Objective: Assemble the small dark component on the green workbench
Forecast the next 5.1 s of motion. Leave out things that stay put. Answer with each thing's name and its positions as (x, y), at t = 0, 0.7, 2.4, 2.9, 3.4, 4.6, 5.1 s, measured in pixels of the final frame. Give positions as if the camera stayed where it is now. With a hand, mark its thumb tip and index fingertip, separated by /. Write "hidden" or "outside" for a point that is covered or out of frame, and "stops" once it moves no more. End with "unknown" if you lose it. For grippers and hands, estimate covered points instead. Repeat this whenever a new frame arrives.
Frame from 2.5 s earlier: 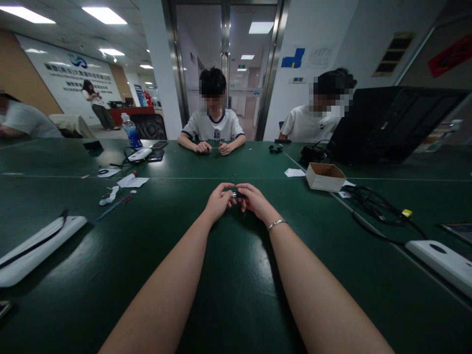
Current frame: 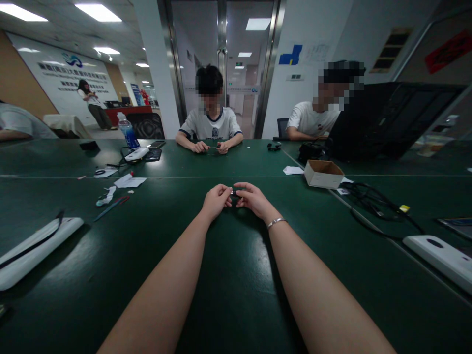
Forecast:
small black component with silver tip: (234, 197) (230, 189) hidden hidden (296, 227) (235, 194) (237, 192)

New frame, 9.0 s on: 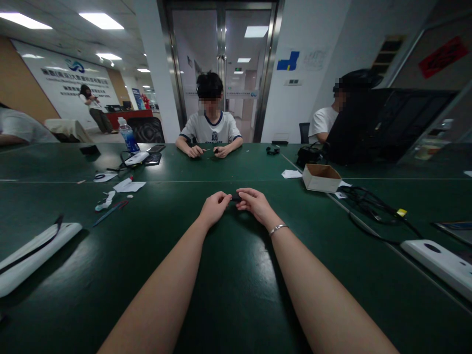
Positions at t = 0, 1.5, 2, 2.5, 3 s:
left hand: (231, 196)/(228, 203) (232, 196)/(228, 206) (231, 194)/(226, 207) (233, 200)/(230, 198) (228, 198)/(229, 191)

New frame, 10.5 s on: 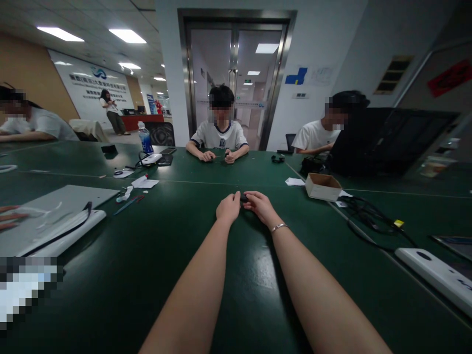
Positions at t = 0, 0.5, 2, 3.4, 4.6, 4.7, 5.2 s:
left hand: (238, 190)/(240, 201) (235, 197)/(238, 195) (235, 192)/(239, 194) (235, 194)/(239, 195) (235, 191)/(236, 200) (235, 190)/(237, 202) (234, 191)/(236, 191)

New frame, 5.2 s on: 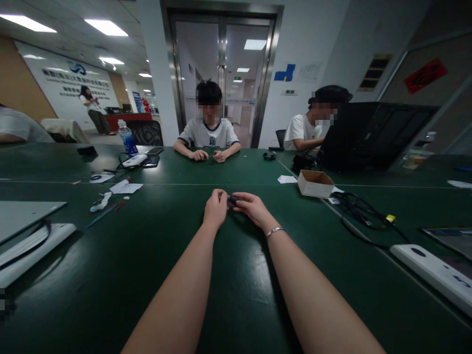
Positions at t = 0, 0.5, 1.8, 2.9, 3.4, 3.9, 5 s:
small black component with silver tip: (232, 201) (231, 200) (254, 217) hidden (190, 234) (228, 196) (233, 195)
right hand: (235, 204)/(233, 195) (234, 203)/(233, 195) (250, 223)/(257, 215) unknown

